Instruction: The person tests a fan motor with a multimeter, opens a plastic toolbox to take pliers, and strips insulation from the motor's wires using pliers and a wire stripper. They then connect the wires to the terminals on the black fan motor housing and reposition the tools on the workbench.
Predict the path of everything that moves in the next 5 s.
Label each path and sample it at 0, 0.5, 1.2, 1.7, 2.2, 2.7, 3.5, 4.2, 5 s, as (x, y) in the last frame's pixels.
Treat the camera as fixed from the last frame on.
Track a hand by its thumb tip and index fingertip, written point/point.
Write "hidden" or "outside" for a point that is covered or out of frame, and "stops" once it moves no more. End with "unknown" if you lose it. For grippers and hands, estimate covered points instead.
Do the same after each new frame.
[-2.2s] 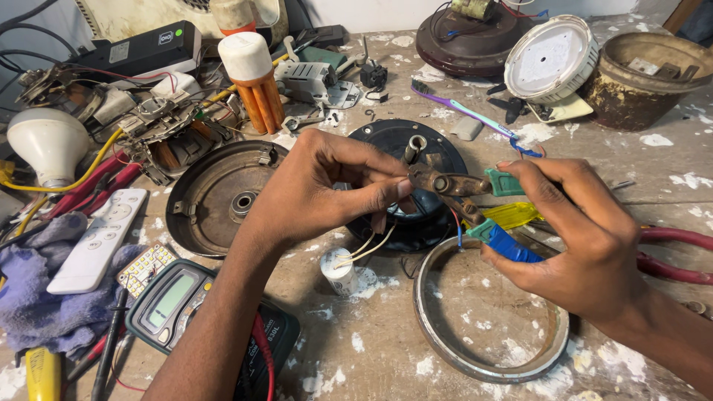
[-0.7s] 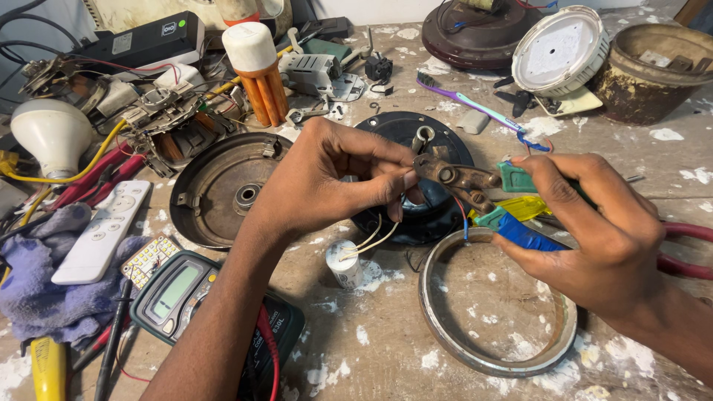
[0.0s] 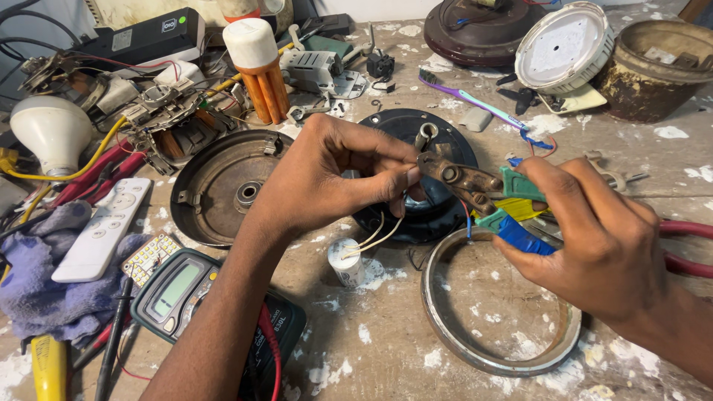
wire stripper with green and blue handles: (492, 194) (494, 192) (494, 187) (498, 178) stops
left hand: (408, 177)/(417, 168) (410, 178)/(417, 170) (407, 174)/(416, 167) (413, 167)/(423, 156) stops
right hand: (504, 238)/(527, 162) (512, 224)/(531, 162) (513, 216)/(548, 168) (499, 228)/(541, 164) (493, 233)/(545, 161) (500, 226)/(538, 142) (502, 223)/(532, 147) (505, 226)/(530, 148) (516, 222)/(540, 148)

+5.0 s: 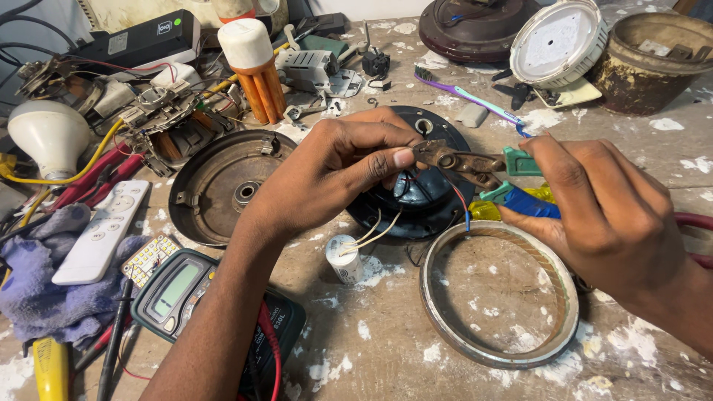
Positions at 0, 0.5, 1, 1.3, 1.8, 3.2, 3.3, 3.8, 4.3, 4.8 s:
left hand: (411, 158)/(421, 164) (408, 154)/(420, 158) (407, 161)/(416, 155) (405, 165)/(412, 156) (404, 164)/(409, 156) (401, 164)/(406, 155) (400, 164)/(405, 155) (402, 163)/(408, 152) (402, 154)/(408, 148) (410, 158)/(421, 153)
right hand: (515, 215)/(537, 140) (512, 215)/(536, 139) (504, 222)/(530, 135) (501, 227)/(527, 141) (496, 224)/(527, 147) (498, 229)/(528, 157) (497, 230)/(529, 158) (500, 232)/(525, 157) (493, 231)/(527, 146) (492, 226)/(527, 148)

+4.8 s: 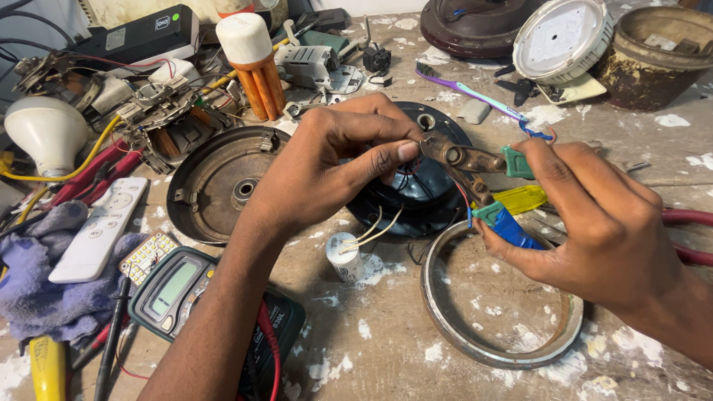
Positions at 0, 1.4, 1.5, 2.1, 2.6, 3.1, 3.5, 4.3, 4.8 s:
wire stripper with green and blue handles: (488, 180) (487, 181) (487, 181) (491, 177) (495, 177) (484, 262) (483, 282) (485, 300) (485, 300)
thin red and black motor wires: (421, 146) (417, 145) (417, 145) (418, 141) (419, 138) (416, 142) (415, 144) (451, 190) (449, 189)
left hand: (412, 153)/(423, 148) (407, 151)/(421, 147) (406, 152)/(422, 147) (408, 149)/(423, 145) (406, 148)/(419, 144) (403, 152)/(410, 145) (403, 151)/(414, 132) (427, 193)/(442, 179) (430, 195)/(437, 184)
right hand: (496, 223)/(531, 143) (499, 220)/(530, 146) (498, 219)/(530, 147) (505, 219)/(533, 154) (500, 228)/(540, 135) (516, 301)/(486, 193) (531, 321)/(480, 217) (492, 214)/(491, 182) (467, 201)/(468, 178)

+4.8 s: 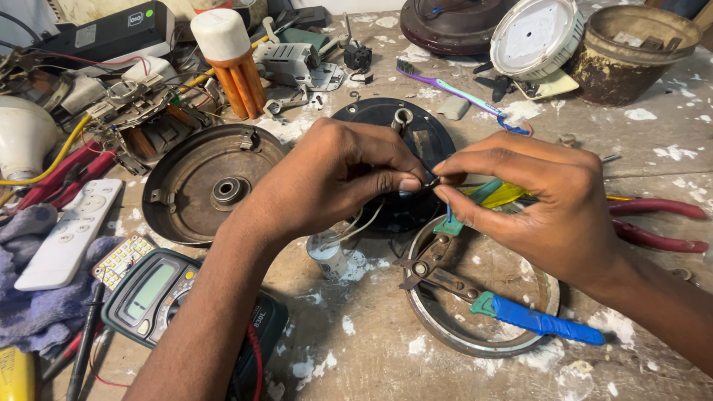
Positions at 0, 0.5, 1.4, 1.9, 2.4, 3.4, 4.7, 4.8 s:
wire stripper with green and blue handles: (466, 288) (466, 288) (466, 288) (466, 288) (466, 290) (477, 291) (550, 118) (546, 122)
thin red and black motor wires: (430, 182) (431, 187) (417, 168) (423, 171) (420, 167) (406, 150) (398, 146) (399, 146)
left hand: (412, 188)/(418, 178) (414, 190)/(421, 179) (397, 171)/(406, 157) (396, 178)/(415, 166) (372, 188)/(411, 173) (390, 166)/(388, 147) (373, 177)/(403, 161) (376, 175)/(403, 165)
right hand: (447, 193)/(448, 170) (449, 197)/(447, 181) (528, 117)/(503, 128) (544, 107)/(534, 110) (503, 343)/(494, 256) (578, 328)/(475, 194) (619, 194)/(519, 81) (603, 197)/(510, 82)

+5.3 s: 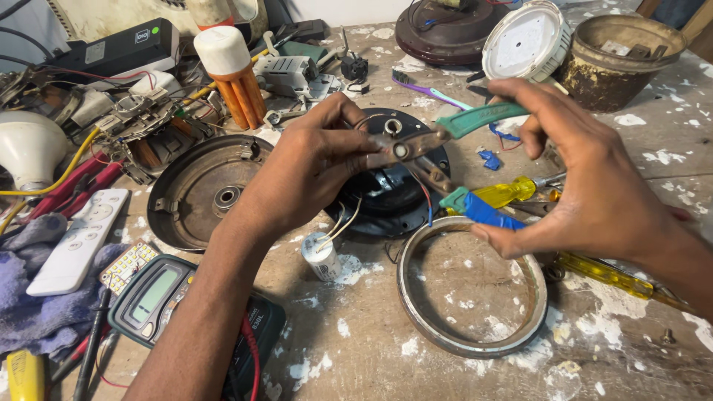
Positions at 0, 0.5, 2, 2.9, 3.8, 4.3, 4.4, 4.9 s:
left hand: (373, 167)/(388, 149) (368, 157)/(384, 142) (372, 152)/(383, 141) stops
right hand: (488, 237)/(495, 90) (490, 235)/(495, 118) (483, 217)/(501, 132) (481, 219)/(505, 133) (475, 217)/(505, 139) (476, 215)/(509, 137) (479, 216)/(512, 138) (472, 228)/(505, 133)

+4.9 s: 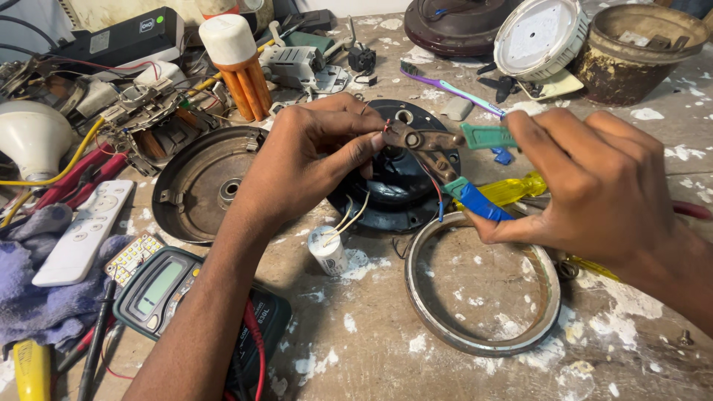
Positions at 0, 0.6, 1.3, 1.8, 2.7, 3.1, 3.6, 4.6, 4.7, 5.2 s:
wire stripper with green and blue handles: (457, 159) (466, 262) (458, 276) stops
thin red and black motor wires: (385, 131) (386, 129) (394, 134) (398, 138) (390, 136) (387, 139) (388, 140) (384, 146) (391, 136) (387, 138)
left hand: (378, 141)/(390, 130) (378, 143)/(391, 130) (385, 148)/(394, 137) (386, 154)/(393, 133) (379, 147)/(387, 135) (378, 146)/(383, 137) (373, 143)/(383, 129) (360, 135)/(366, 116) (367, 135)/(372, 117) (381, 151)/(388, 134)
right hand: (483, 223)/(520, 125) (521, 316)/(466, 190) (505, 287)/(460, 185) (422, 155)/(418, 130) (403, 153)/(400, 131) (397, 155)/(400, 139) (397, 158)/(405, 146) (397, 156)/(401, 129) (412, 151)/(417, 124) (398, 149)/(394, 128)

